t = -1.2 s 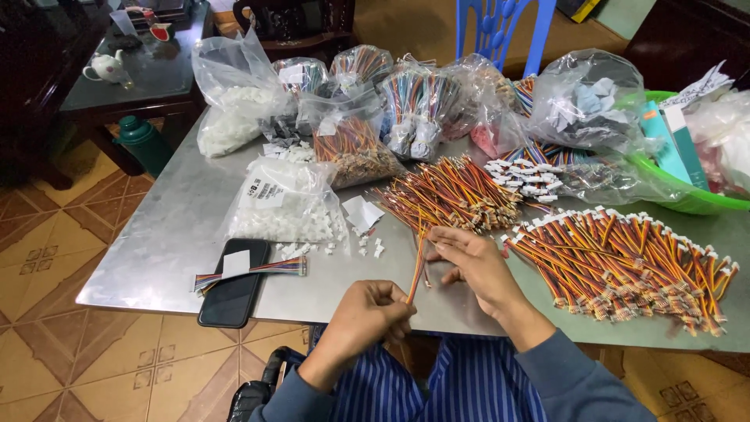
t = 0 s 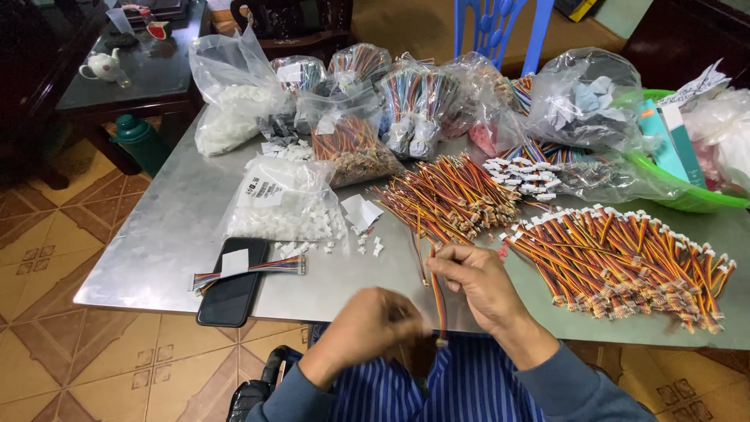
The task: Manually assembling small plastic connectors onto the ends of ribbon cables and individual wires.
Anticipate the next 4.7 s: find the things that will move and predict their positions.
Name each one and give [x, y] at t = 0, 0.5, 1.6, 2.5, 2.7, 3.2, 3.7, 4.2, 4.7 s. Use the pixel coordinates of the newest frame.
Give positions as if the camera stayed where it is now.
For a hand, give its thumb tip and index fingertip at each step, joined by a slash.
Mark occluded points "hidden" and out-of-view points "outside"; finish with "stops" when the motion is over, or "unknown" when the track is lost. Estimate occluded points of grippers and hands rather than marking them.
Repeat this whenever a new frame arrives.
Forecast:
orange-red-yellow ribbon cable: [439, 299] [441, 330] [445, 287] [428, 264] [424, 269] stops
small white plastic connector: [362, 250] [362, 250] [357, 247] [409, 262] [410, 266] [411, 266] [414, 268] [415, 273] [414, 274]
left hand: [434, 331]/[423, 335] [412, 282]/[410, 285] [357, 254]/[361, 248] [405, 261]/[407, 256] [406, 261]/[411, 254] [407, 261]/[414, 258] [410, 265]/[415, 261] [410, 275]/[415, 265] [408, 275]/[415, 267]
right hand: [427, 263]/[434, 270] [408, 299]/[418, 304] [418, 272]/[418, 275] [425, 270]/[426, 273] [422, 272]/[420, 274] [419, 274]/[419, 277] [422, 276]/[421, 279] stops

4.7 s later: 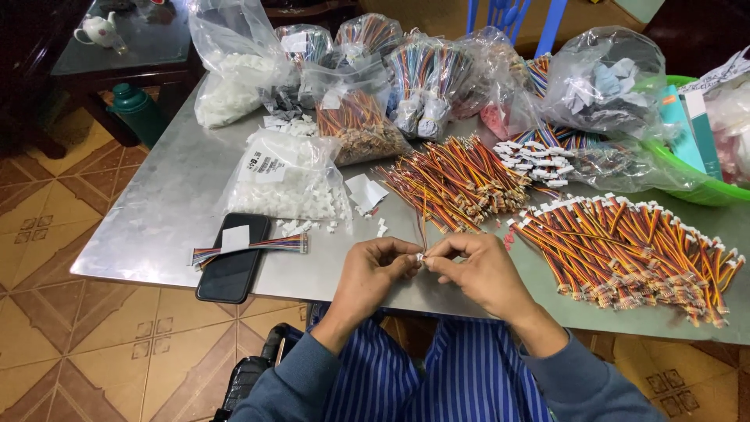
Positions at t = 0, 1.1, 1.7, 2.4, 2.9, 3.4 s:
orange-red-yellow ribbon cable: [430, 258] [429, 256] [429, 256] [428, 256] [455, 233] [531, 233]
small white plastic connector: [420, 258] [420, 256] [418, 256] [421, 256] [442, 226] [519, 225]
left hand: [413, 259]/[421, 250] [414, 258]/[422, 248] [414, 257]/[420, 250] [419, 247]/[424, 257] [427, 257]/[429, 235] [403, 257]/[407, 251]
right hand: [428, 265]/[425, 265] [428, 262]/[424, 259] [428, 262]/[421, 260] [425, 255]/[415, 260] [447, 233]/[445, 234] [520, 206]/[526, 205]

